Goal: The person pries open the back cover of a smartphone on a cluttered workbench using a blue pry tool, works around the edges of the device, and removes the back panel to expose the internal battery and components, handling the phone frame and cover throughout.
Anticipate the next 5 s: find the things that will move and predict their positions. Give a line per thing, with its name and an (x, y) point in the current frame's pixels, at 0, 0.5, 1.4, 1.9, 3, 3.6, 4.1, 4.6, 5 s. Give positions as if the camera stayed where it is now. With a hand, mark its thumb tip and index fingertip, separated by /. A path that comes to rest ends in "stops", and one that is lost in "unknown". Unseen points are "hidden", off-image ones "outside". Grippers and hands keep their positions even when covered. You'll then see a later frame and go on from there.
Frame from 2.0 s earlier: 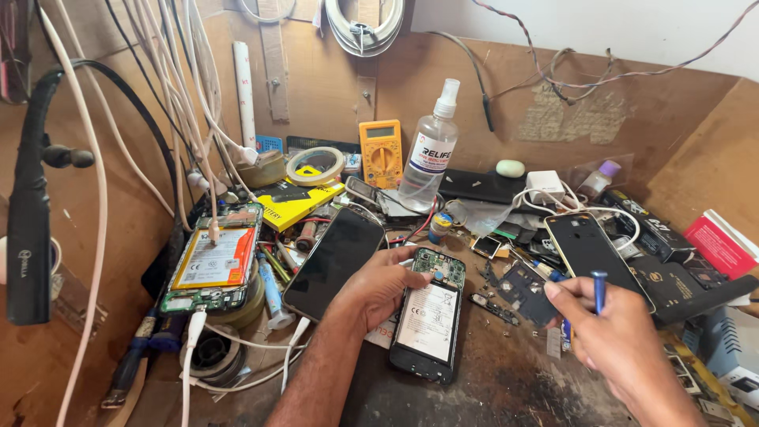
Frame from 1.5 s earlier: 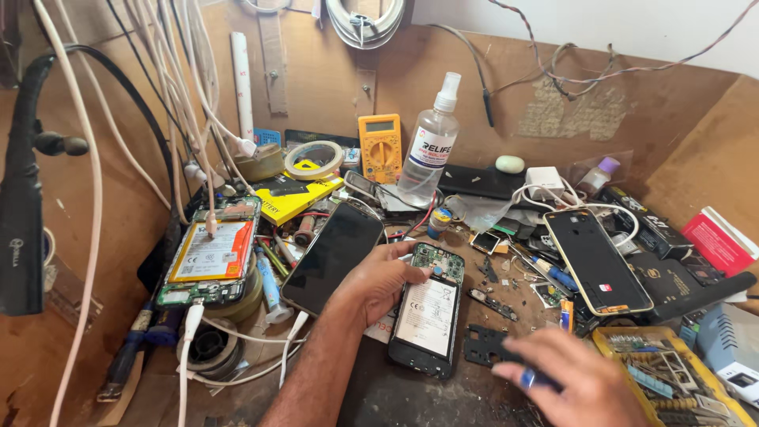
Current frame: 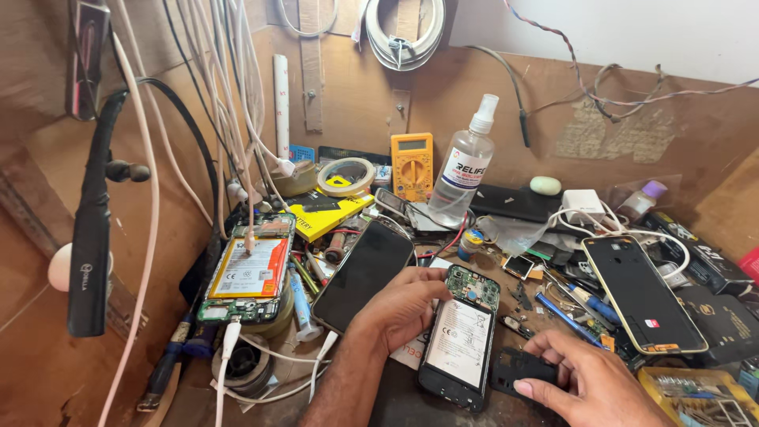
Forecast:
small black plastic cover panel: (523, 371) (533, 362) (508, 294) (519, 290) (505, 288) (490, 288) (484, 284) stops
left hand: (452, 297)/(464, 280) (454, 308)/(463, 273) (462, 309)/(473, 278) (467, 305)/(479, 276) (462, 301)/(472, 267) (462, 306)/(475, 274) stops
right hand: (518, 388)/(532, 356) (528, 381)/(530, 340) (495, 312)/(504, 271) (510, 307)/(520, 270) (495, 303)/(508, 266) (483, 303)/(493, 267) (478, 304)/(480, 261) (470, 302)/(476, 263) (473, 299)/(477, 266)

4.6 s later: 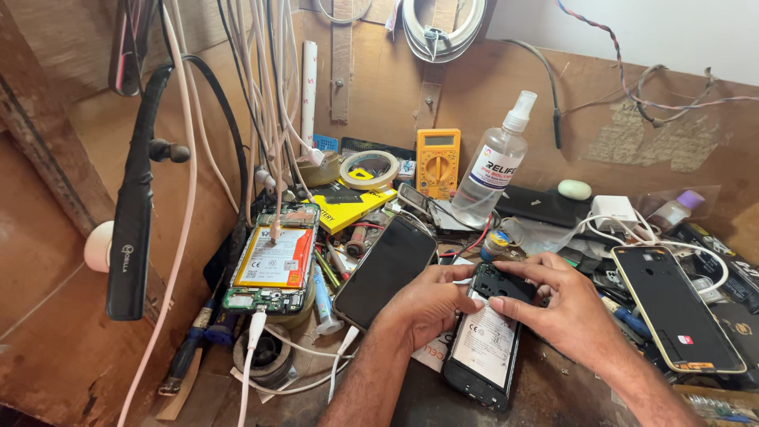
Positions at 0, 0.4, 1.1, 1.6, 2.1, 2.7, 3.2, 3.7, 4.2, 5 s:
left hand: (480, 308)/(495, 278) (481, 309)/(495, 277) (481, 311)/(495, 279) (479, 310)/(488, 274) (481, 309)/(496, 275) (479, 311)/(495, 281) (468, 273)/(486, 286) (478, 279)/(487, 287) stops
right hand: (489, 304)/(496, 265) (492, 301)/(496, 268) (494, 305)/(496, 271) (493, 305)/(495, 272) (489, 303)/(494, 266) (489, 307)/(489, 266) (486, 307)/(488, 267) (484, 313)/(486, 270) (482, 315)/(486, 272) (511, 289)/(506, 289)

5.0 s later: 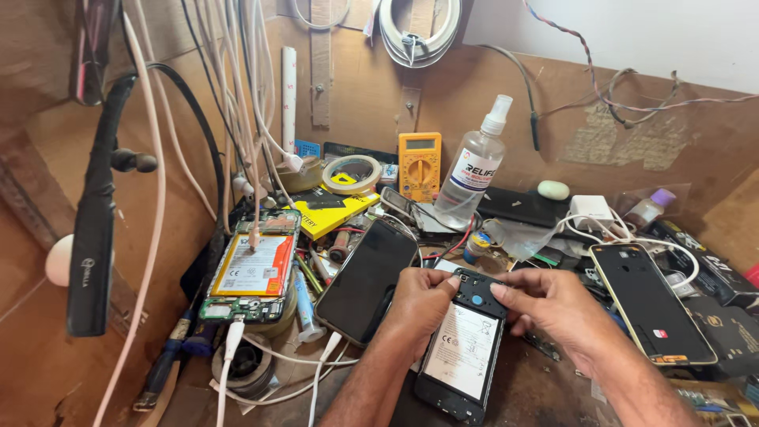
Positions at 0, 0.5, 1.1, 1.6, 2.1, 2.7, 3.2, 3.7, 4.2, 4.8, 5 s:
left hand: (460, 279)/(468, 288) (464, 280)/(471, 289) (469, 284)/(479, 290) (472, 285)/(475, 289) (473, 289)/(478, 284) (469, 287)/(475, 284) (474, 280)/(483, 270) (474, 271)/(473, 280) (471, 270)/(467, 278) (475, 277)/(471, 280) (476, 277)/(473, 276)
right hand: (495, 290)/(490, 290) (504, 287)/(499, 293) (491, 282)/(493, 290) (488, 280)/(492, 291) (505, 289)/(504, 295) (492, 299)/(489, 300) (520, 282)/(505, 289) (498, 281)/(494, 289) (493, 280)/(486, 288) (502, 301)/(498, 299) (506, 296)/(497, 300)

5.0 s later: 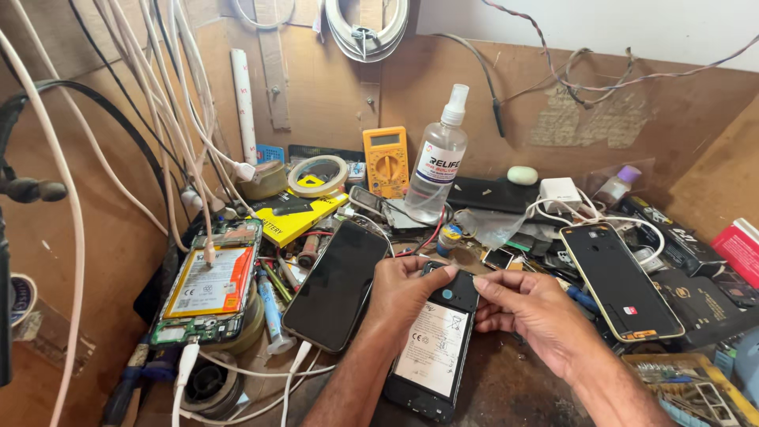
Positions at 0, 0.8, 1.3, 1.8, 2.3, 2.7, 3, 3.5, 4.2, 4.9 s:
black smartphone with exposed white battery: (432, 342) (434, 341) (434, 343) (434, 341) (436, 340) (439, 342) (439, 341) (439, 326) (504, 298) (486, 279)
small black plastic cover panel: (452, 288) (453, 288) (451, 287) (452, 288) (456, 288) (459, 291) (461, 291) (453, 268) (469, 265) (443, 253)
left hand: (453, 270)/(451, 269) (451, 266)/(450, 272) (440, 287)/(446, 273) (441, 284)/(446, 266) (447, 285)/(456, 267) (448, 288)/(455, 272) (451, 291)/(462, 278) (437, 269)/(446, 250) (481, 310)/(484, 231) (451, 264)/(453, 232)
right hand: (484, 286)/(476, 290) (467, 302)/(470, 291) (470, 301)/(470, 291) (481, 281)/(476, 289) (474, 268)/(472, 278) (471, 272)/(467, 285) (473, 272)/(472, 283) (498, 265)/(475, 275) (529, 275)/(501, 270) (489, 336)/(499, 272)

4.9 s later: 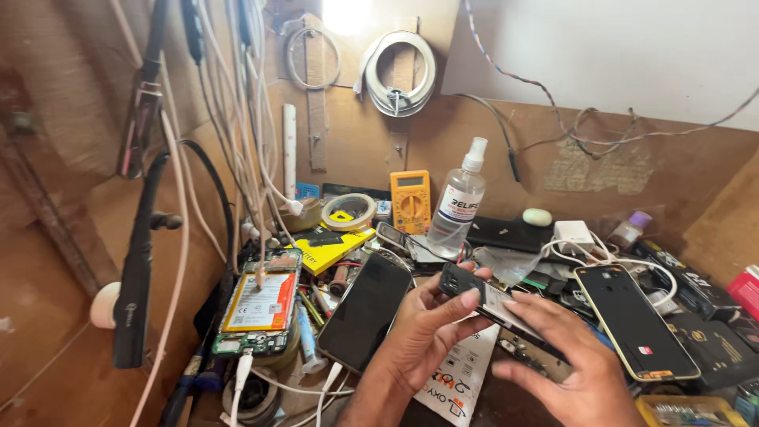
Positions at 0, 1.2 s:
black smartphone with exposed white battery: (504, 313) (493, 325)
left hand: (471, 296)/(473, 267) (463, 264)/(465, 255)
right hand: (507, 370)/(516, 307) (493, 345)/(499, 316)

